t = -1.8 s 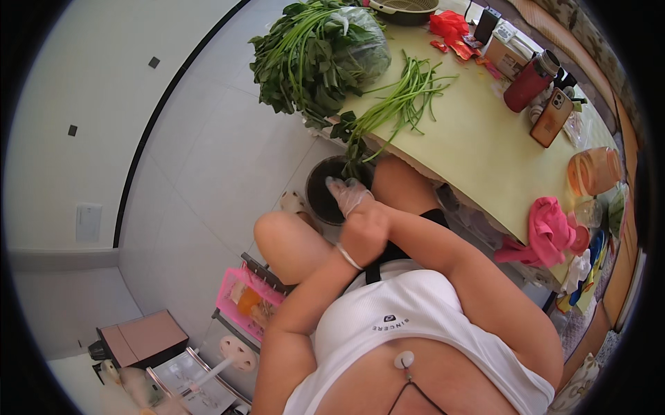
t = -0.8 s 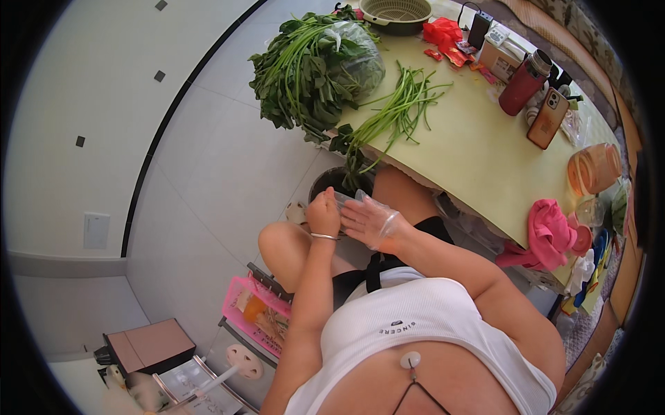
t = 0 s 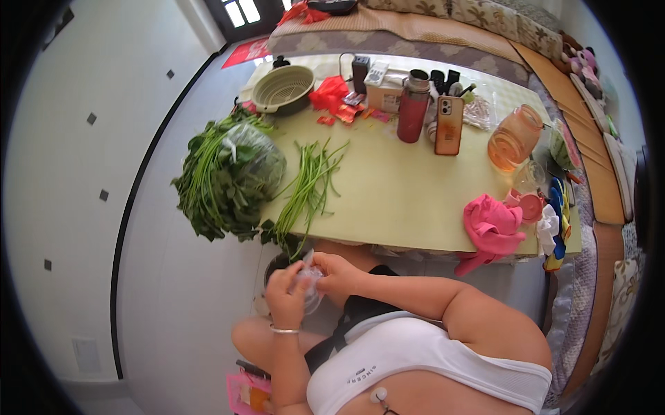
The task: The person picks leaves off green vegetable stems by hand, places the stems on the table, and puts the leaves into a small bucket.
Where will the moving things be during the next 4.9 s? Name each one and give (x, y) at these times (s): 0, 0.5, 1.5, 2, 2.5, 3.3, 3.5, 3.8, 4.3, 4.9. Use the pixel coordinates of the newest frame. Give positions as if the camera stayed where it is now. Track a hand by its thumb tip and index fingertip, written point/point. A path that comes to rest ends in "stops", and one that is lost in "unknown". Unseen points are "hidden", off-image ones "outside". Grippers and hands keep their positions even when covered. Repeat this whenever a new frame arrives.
clear plastic glove: (309, 278) (305, 256) (353, 248) hidden hidden hidden hidden hidden hidden hidden
bunch of leafy green stems: (295, 202) (295, 202) (295, 202) (295, 202) (295, 202) (297, 202) (293, 200) (278, 191) (241, 176) (225, 254)
left hand: (300, 273)/(297, 273) (305, 261)/(305, 262) (346, 271)/(347, 252) (267, 306)/(265, 298) (271, 306)/(269, 299) (294, 215)/(284, 209) (290, 211)/(285, 208) (283, 193)/(283, 197) (243, 167)/(249, 176) (216, 256)/(232, 254)
right hand: (313, 284)/(305, 272) (318, 274)/(306, 267) (369, 240)/(360, 227) (447, 80)/(445, 80) (437, 93)/(435, 88) (339, 201)/(336, 198) (330, 220)/(328, 220) (320, 220)/(314, 210) (307, 217)/(306, 188) (249, 201)/(240, 213)

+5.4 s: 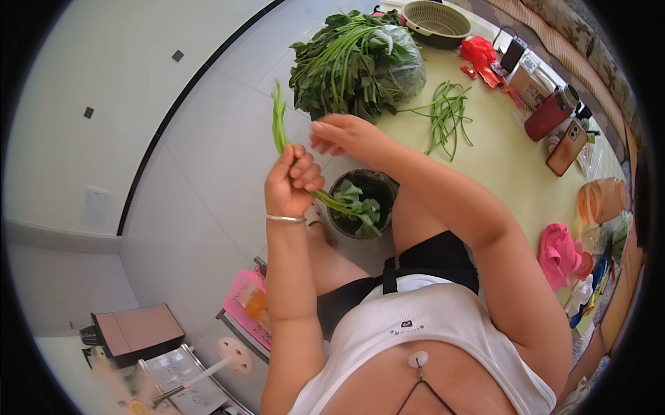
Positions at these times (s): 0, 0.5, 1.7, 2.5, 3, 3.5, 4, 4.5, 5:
bunch of leafy green stems: (295, 171) (301, 174) (301, 171) (303, 172) (296, 173) (285, 179) (278, 183) (262, 195) (269, 189)
left hand: (286, 146)/(297, 155) (268, 157)/(273, 160) (267, 153)/(275, 156) (267, 154)/(274, 155) (260, 155)/(267, 156) (251, 161)/(254, 162) (236, 173)/(239, 174) (237, 171)/(239, 171) (253, 169)/(257, 167)
right hand: (317, 127)/(316, 139) (341, 183)/(338, 174) (343, 181)/(342, 180) (345, 167)/(342, 170) (372, 158)/(364, 160) (355, 174)/(352, 161) (359, 165)/(360, 167) (354, 157)/(351, 153) (312, 192)/(308, 187)

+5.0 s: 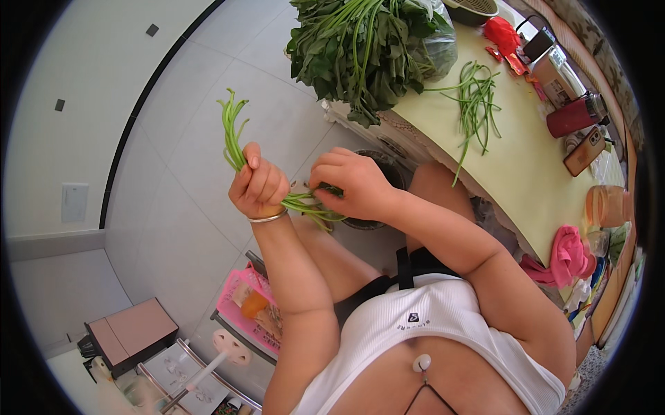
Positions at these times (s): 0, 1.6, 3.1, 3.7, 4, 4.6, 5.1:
bunch of leafy green stems: (265, 190) (272, 189) (266, 190) (278, 177) (273, 172) (270, 173) (283, 173)
left hand: (244, 166)/(250, 164) (251, 170)/(257, 164) (234, 171)/(235, 165) (239, 153)/(241, 150) (233, 158)/(231, 156) (233, 159)/(231, 158) (242, 154)/(244, 151)
right hand: (322, 192)/(317, 186) (341, 167)/(339, 167) (369, 180)/(366, 170) (357, 170)/(356, 170) (372, 172)/(370, 160) (334, 179)/(332, 176) (345, 174)/(343, 177)

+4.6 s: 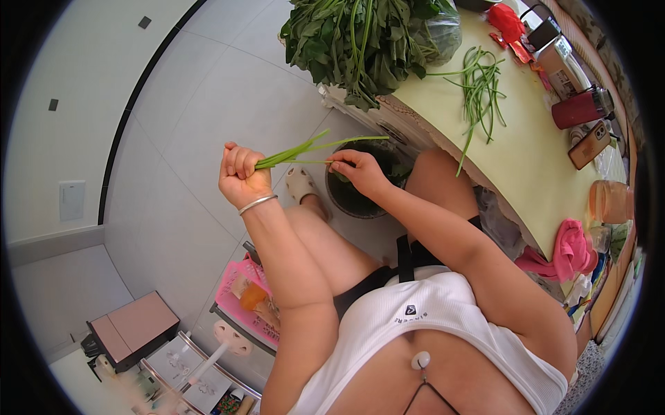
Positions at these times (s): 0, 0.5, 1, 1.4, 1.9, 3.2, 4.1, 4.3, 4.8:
bunch of leafy green stems: (266, 162) (278, 162) (291, 136) (366, 117) (471, 108) (467, 118) stops
bunch of leafy green stems: hidden hidden hidden hidden hidden outside outside (332, 6) (243, 139)
left hand: (227, 149)/(224, 147) (236, 143)/(238, 139) (335, 140)/(334, 131) (389, 147)/(387, 139) (477, 130)/(469, 116) outside outside outside (215, 121)/(239, 121)
right hand: (333, 166)/(330, 163) (343, 162)/(342, 165) (362, 168)/(365, 169) (382, 182)/(372, 143) (488, 101)/(476, 104) (510, 99)/(513, 91) (479, 97)/(475, 79) (418, 39)/(409, 11) outside

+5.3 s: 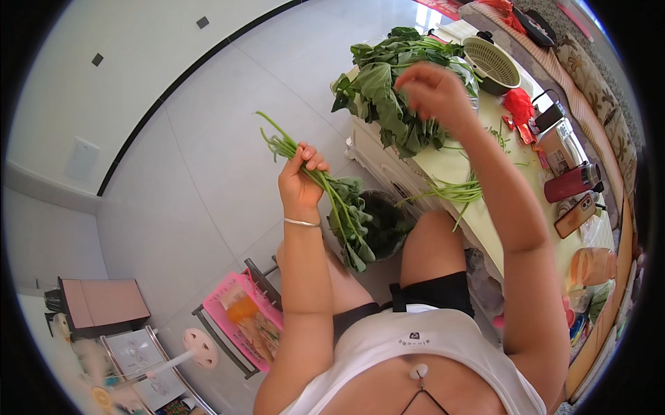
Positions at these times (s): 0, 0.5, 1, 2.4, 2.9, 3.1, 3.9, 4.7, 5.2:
bunch of leafy green stems: (315, 174) (315, 173) (314, 181) (297, 187) (304, 181) (291, 180) (314, 167) (305, 178) (310, 179)
left hand: (297, 148)/(302, 143) (289, 150)/(294, 153) (282, 154)/(288, 156) (279, 155)/(283, 156) (288, 150)/(291, 152) (262, 154)/(264, 160) (303, 146)/(309, 150) (267, 160)/(276, 163) (277, 158)/(284, 161)
right hand: (407, 89)/(398, 79) (366, 208)/(368, 205) (379, 195)/(375, 200) (374, 202)/(376, 194) (400, 178)/(397, 182) (406, 190)/(404, 191) (331, 184)/(334, 180) (383, 165)/(381, 167) (353, 188)/(351, 181)

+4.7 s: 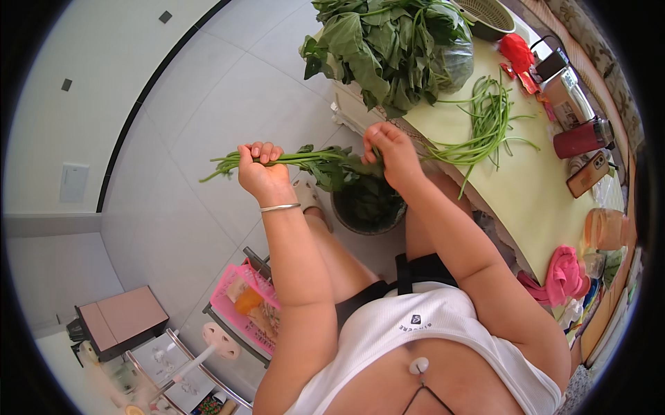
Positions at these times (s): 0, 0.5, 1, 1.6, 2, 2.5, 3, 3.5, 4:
bunch of leafy green stems: (283, 159) (289, 158) (274, 162) (295, 153) (293, 156) (268, 171) (278, 162) (285, 162) (273, 169)
left hand: (238, 147)/(247, 149) (249, 142)/(257, 145) (230, 149)/(237, 153) (260, 138)/(269, 141) (258, 134)/(266, 137) (241, 144)/(245, 141) (282, 158)/(289, 152) (293, 161)/(298, 155) (276, 170)/(284, 164)
right hand: (368, 130)/(366, 134) (337, 162)/(334, 154) (376, 126)/(372, 127) (328, 159)/(326, 153) (341, 148)/(340, 148) (371, 164)/(370, 155) (333, 174)/(332, 167) (327, 173)/(329, 172) (326, 190)/(322, 180)

